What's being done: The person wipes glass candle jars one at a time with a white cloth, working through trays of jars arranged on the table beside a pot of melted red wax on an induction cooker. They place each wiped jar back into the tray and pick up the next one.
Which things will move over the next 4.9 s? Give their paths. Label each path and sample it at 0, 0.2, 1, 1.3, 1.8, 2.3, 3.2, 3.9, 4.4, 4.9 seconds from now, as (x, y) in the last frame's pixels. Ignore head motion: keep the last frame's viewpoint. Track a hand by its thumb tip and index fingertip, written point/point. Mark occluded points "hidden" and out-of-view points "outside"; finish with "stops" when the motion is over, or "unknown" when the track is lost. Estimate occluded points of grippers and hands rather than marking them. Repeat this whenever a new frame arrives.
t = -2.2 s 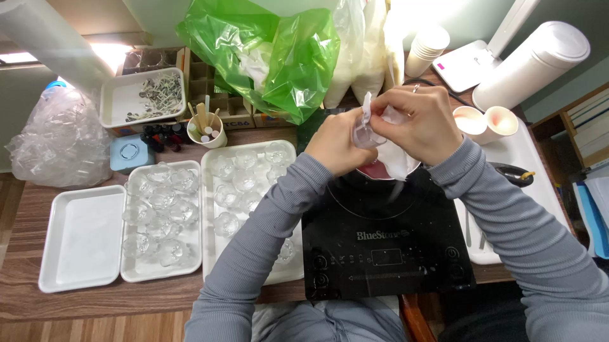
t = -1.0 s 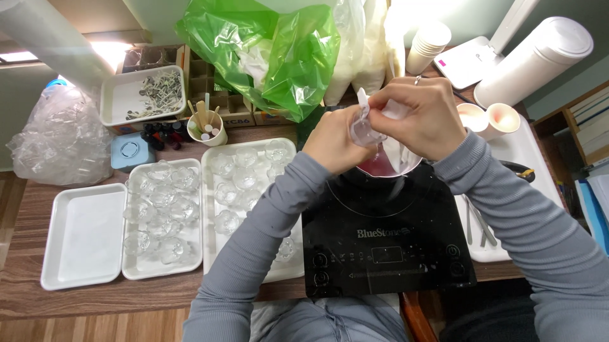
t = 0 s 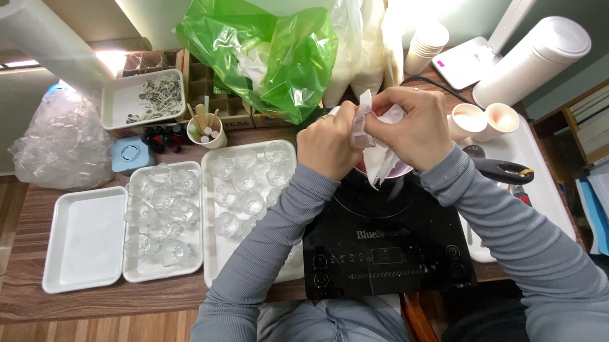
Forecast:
small scalloped glass candle jar: (362, 130) (354, 134) (292, 208) (292, 207) (283, 214) (283, 217) (276, 230) (279, 220) (272, 217) (272, 218)
white wiping cloth: (381, 147) (373, 152) (318, 208) (296, 192) (313, 206) (309, 216) (276, 214) (280, 207) (268, 197) (269, 206)
left hand: (363, 128)/(349, 119) (352, 132)/(342, 116) (307, 212)/(294, 200) (290, 206)/(280, 196) (299, 217)/(283, 203) (297, 224)/(284, 211) (293, 236)/(285, 217) (275, 223)/(263, 213) (271, 212)/(258, 208) (269, 215)/(257, 211)
right hand: (366, 116)/(373, 106) (361, 117)/(365, 109) (294, 197)/(292, 182) (284, 197)/(283, 184) (301, 184)/(293, 180) (292, 206)/(287, 192) (303, 223)/(283, 220) (279, 208)/(275, 199) (278, 207)/(267, 199) (269, 209)/(261, 202)

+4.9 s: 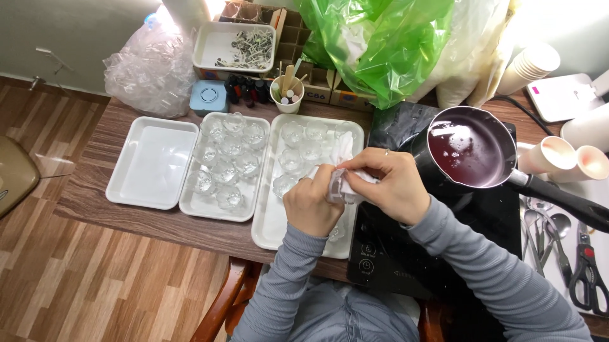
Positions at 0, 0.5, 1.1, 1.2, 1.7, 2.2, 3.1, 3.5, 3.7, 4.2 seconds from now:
small scalloped glass candle jar: (342, 187) (330, 213) (326, 201) (326, 195) (324, 187) (329, 206) (324, 195) (321, 194) (323, 195) (329, 189)
white wiping cloth: (350, 173) (341, 162) (330, 177) (335, 176) (331, 174) (371, 159) (338, 170) (338, 179) (334, 176) (333, 170)
left hand: (339, 184)/(331, 176) (355, 228)/(345, 212) (345, 201)/(332, 185) (332, 193)/(324, 181) (324, 189)/(315, 173) (342, 227)/(342, 204) (339, 199)/(327, 196) (336, 200)/(327, 190) (333, 197)/(325, 190) (331, 194)/(319, 179)
right hand: (350, 175)/(343, 167) (368, 179)/(355, 154) (353, 201)/(340, 198) (350, 195)/(341, 192) (339, 193)/(330, 188) (392, 147)/(384, 143) (357, 168)/(348, 161) (355, 166)/(337, 170) (339, 184)/(332, 173) (331, 178)/(329, 164)

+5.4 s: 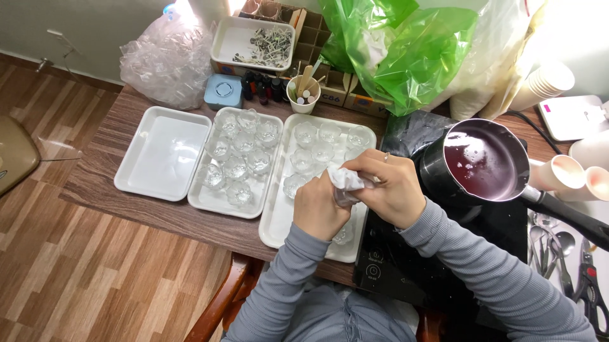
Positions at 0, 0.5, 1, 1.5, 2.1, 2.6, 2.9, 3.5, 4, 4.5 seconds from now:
small scalloped glass candle jar: (345, 192) (335, 183) (347, 196) (344, 182) (349, 193) (349, 187) (349, 184) (341, 178) (347, 183) (349, 188)
white wiping cloth: (346, 179) (361, 171) (342, 179) (355, 171) (345, 177) (351, 169) (353, 168) (367, 161) (350, 163) (353, 171)
left hand: (352, 192)/(339, 178) (352, 195)/(344, 176) (356, 211)/(353, 194) (345, 185)/(338, 168) (357, 219)/(367, 187) (353, 199)/(348, 183) (357, 188)/(345, 180) (362, 193)/(356, 172) (362, 184)/(346, 164) (358, 196)/(355, 174)
right hand: (344, 187)/(345, 168) (365, 169)/(358, 158) (349, 185)/(346, 170) (358, 168)/(354, 156) (357, 180)/(347, 165) (353, 173)/(348, 159) (347, 170)/(348, 158) (372, 156)/(357, 145) (349, 167)/(347, 154) (351, 173)/(349, 159)

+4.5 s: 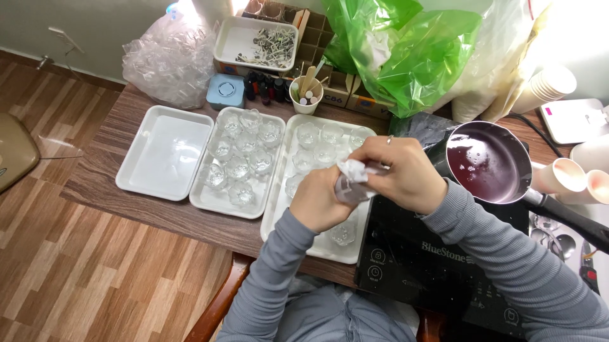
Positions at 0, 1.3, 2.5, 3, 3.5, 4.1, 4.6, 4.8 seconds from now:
small scalloped glass candle jar: (351, 188) (350, 192) (343, 181) (345, 186) (346, 189) (342, 176) (341, 187) (342, 186)
white wiping cloth: (356, 171) (350, 176) (367, 164) (348, 173) (361, 169) (355, 165) (343, 174) (344, 173)
left hand: (360, 196)/(358, 174) (361, 209)/(358, 197) (360, 192)/(353, 177) (359, 188)/(348, 175) (360, 205)/(358, 186) (344, 173)/(335, 162) (352, 189)/(348, 172) (352, 184)/(342, 170)
right hand: (354, 172)/(352, 159) (350, 178)/(347, 166) (370, 162)/(360, 151) (352, 175)/(344, 161) (360, 171)/(351, 163) (350, 165)/(350, 155) (354, 178)/(342, 163) (354, 176)/(341, 160)

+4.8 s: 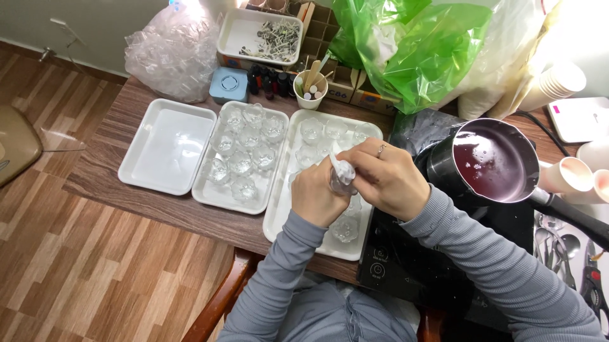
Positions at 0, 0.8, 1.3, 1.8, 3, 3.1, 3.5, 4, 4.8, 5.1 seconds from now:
small scalloped glass candle jar: (342, 183) (341, 186) (346, 187) (345, 181) (336, 174) (337, 174) (340, 171) (340, 179) (340, 174) (337, 171)
white wiping cloth: (344, 170) (351, 159) (345, 173) (347, 166) (346, 167) (345, 166) (347, 159) (338, 165) (334, 155) (357, 151)
left hand: (351, 181)/(341, 167) (360, 212)/(362, 183) (360, 204)/(360, 179) (360, 184)/(346, 164) (344, 173)/(332, 161) (342, 173)/(329, 163) (344, 166)/(330, 159) (358, 196)/(352, 179) (355, 172)/(346, 161) (357, 180)/(345, 161)
right hand: (353, 173)/(340, 157) (357, 165)/(354, 150) (348, 176)/(342, 163) (353, 169)/(344, 155) (348, 162)/(340, 152) (346, 161)/(340, 150) (346, 155)/(343, 143) (344, 170)/(337, 155) (343, 162)/(339, 150) (362, 148)/(354, 139)

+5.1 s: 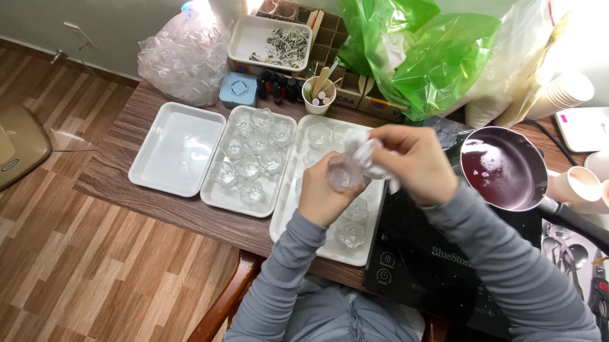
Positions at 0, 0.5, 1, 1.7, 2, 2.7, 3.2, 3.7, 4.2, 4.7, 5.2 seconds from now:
small scalloped glass candle jar: (344, 174) (346, 177) (348, 178) (350, 186) (348, 187) (325, 182) (317, 186) (303, 205) (293, 214) hidden hidden
white wiping cloth: (365, 155) (347, 161) (355, 159) (357, 168) (348, 172) (377, 162) (363, 171) (347, 186) (367, 184) (403, 171) (404, 182)
left hand: (365, 184)/(353, 165) (364, 180)/(349, 162) (363, 179)/(354, 161) (364, 202)/(362, 187) (361, 199)/(356, 186) (350, 199)/(321, 172) (334, 201)/(308, 167) (310, 224)/(297, 190) (297, 229)/(286, 197) (322, 241)/(311, 203) (330, 233)/(316, 205)
right hand: (371, 152)/(363, 143) (349, 167)/(347, 150) (353, 165)/(350, 152) (353, 174)/(347, 157) (349, 178)/(345, 163) (387, 149)/(379, 138) (367, 165)/(358, 155) (359, 181)/(346, 179) (374, 181)/(365, 178) (421, 167)/(418, 154) (422, 176)/(418, 164)

